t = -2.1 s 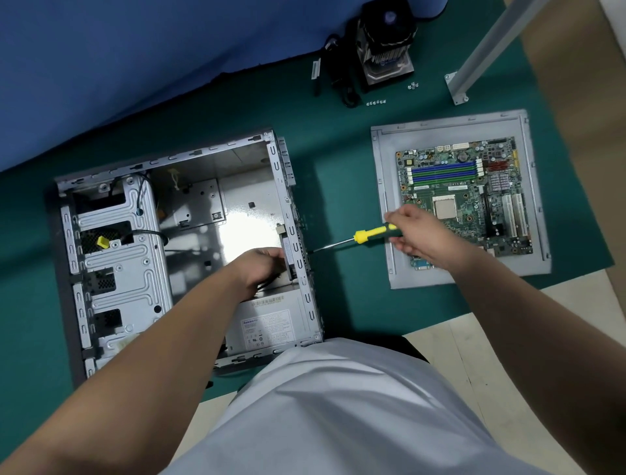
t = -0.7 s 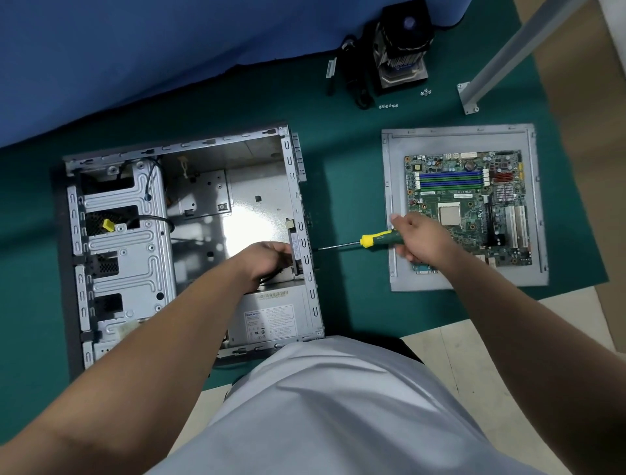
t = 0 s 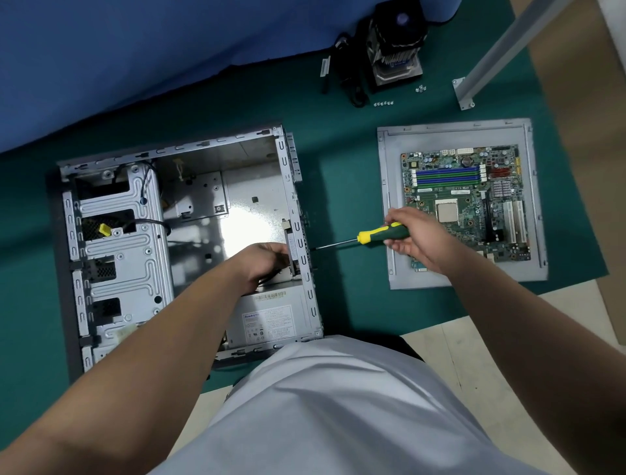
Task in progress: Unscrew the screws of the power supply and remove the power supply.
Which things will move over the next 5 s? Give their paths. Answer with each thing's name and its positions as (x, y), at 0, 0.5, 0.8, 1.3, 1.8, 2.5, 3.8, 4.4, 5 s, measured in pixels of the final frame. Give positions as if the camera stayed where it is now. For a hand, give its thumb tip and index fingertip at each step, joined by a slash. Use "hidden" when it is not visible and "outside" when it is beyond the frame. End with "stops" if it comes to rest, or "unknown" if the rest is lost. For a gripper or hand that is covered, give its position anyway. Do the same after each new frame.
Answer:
yellow and green screwdriver: (364, 238) (369, 239) (369, 224) (343, 219) (340, 218) (355, 227) (344, 232) (344, 234) (356, 231)
left hand: (277, 268)/(294, 267) (278, 267)/(293, 265) (278, 266)/(295, 266) (279, 269)/(296, 265) (288, 266)/(295, 262) (295, 251)/(289, 261) (292, 262)/(296, 258) stops
right hand: (390, 219)/(387, 226) (398, 241)/(394, 227) (396, 233)/(393, 222) (357, 237)/(363, 227) (345, 214)/(350, 194) (363, 211)/(385, 196) (313, 250)/(313, 256) (338, 230)/(359, 220) (360, 222)/(389, 192)

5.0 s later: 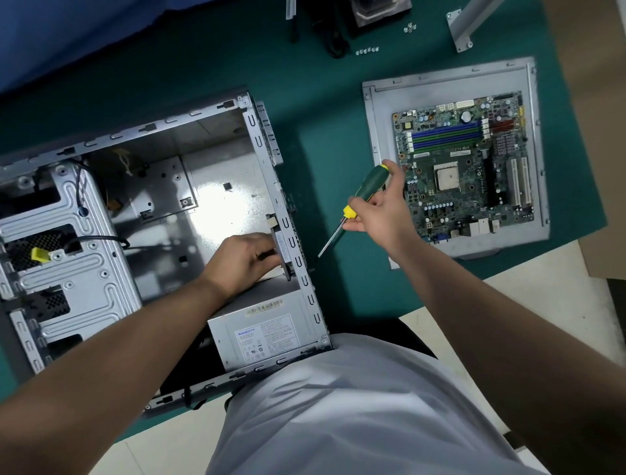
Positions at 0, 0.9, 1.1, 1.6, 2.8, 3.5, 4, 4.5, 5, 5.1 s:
yellow and green screwdriver: (350, 212) (354, 209) (355, 209) (361, 218) stops
right hand: (354, 202)/(384, 163) (362, 200)/(398, 180) (363, 201)/(399, 181) (371, 210)/(394, 195) (394, 196)/(394, 202) (398, 204)/(394, 203) (396, 185)/(390, 209) (395, 199)/(393, 204) (394, 199)/(391, 200) (394, 193)/(393, 204)

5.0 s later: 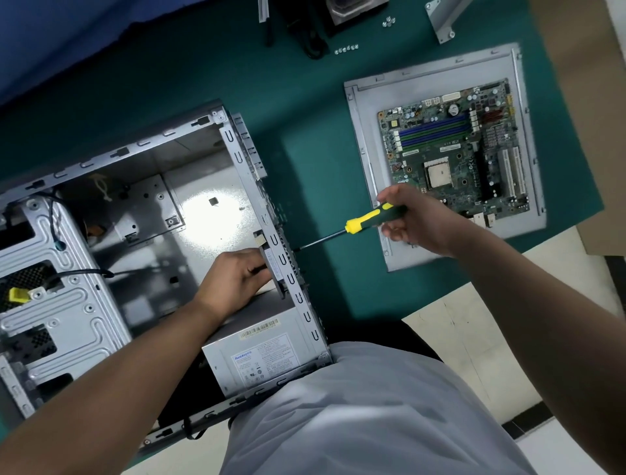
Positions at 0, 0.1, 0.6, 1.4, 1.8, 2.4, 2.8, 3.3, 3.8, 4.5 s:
yellow and green screwdriver: (353, 226) (354, 226) (354, 227) (355, 230) (355, 230) (350, 214) (332, 219) stops
right hand: (386, 202)/(383, 203) (385, 196)/(385, 207) (384, 198)/(380, 208) (383, 192)/(384, 220) (379, 209)/(382, 214) (379, 227)/(381, 217) (345, 245)/(352, 237) (296, 250)/(296, 252) stops

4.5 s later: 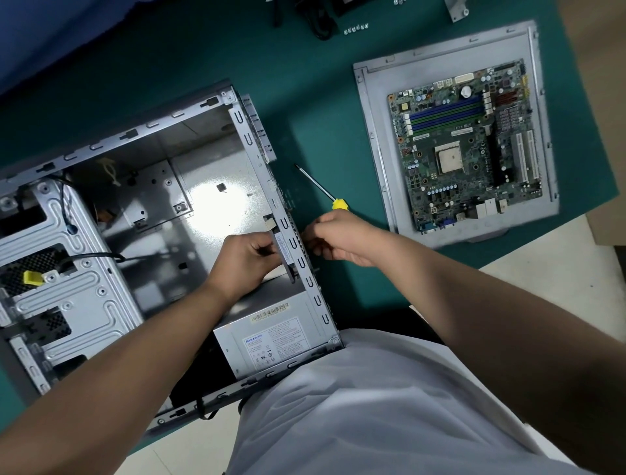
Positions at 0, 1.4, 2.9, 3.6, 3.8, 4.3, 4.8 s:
yellow and green screwdriver: (339, 205) (339, 205) (339, 205) (339, 205) (340, 206) (330, 189) (327, 185)
right hand: (304, 239)/(304, 239) (321, 174)/(319, 168) (360, 40)/(357, 47) (339, 155)/(343, 143) (335, 221)/(352, 201) (346, 202)/(357, 173) (334, 185)/(339, 148)

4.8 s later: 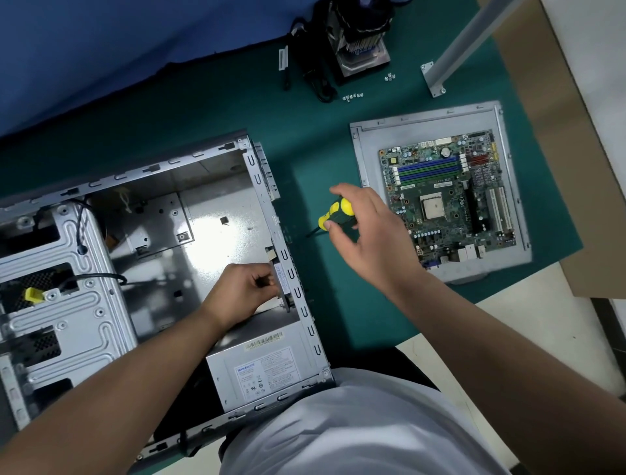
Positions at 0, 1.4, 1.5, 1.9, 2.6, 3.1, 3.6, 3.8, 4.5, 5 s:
yellow and green screwdriver: (325, 222) (356, 259) stops
right hand: (331, 224)/(336, 192) (366, 247)/(390, 226) (367, 247)/(392, 227) (366, 247)/(391, 228) (368, 249)/(393, 232) (368, 251)/(392, 234) (376, 246)/(387, 238) (394, 226)/(387, 243) (390, 233)/(388, 246) (391, 247)/(386, 240)

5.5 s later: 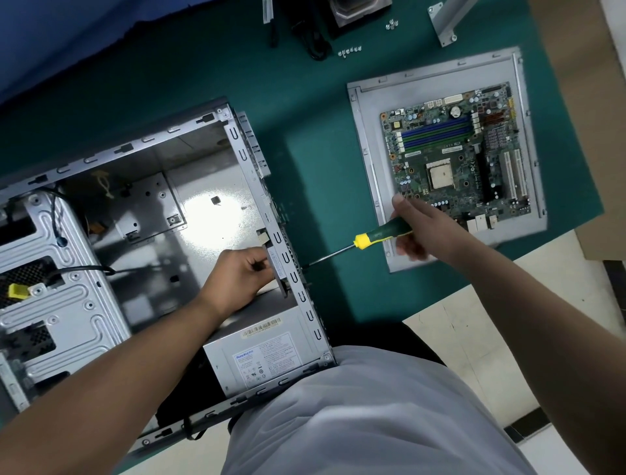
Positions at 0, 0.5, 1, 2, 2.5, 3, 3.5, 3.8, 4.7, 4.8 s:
yellow and green screwdriver: (362, 241) (360, 236) (361, 238) (364, 242) (367, 239) (337, 210) (334, 202) stops
right hand: (388, 207)/(391, 225) (390, 226)/(390, 214) (393, 206)/(389, 218) (390, 217)/(389, 220) (408, 236)/(400, 218) (364, 232)/(368, 219) (308, 253)/(318, 260) (301, 264)/(303, 274) (308, 269)/(303, 267) (309, 271)/(302, 268)

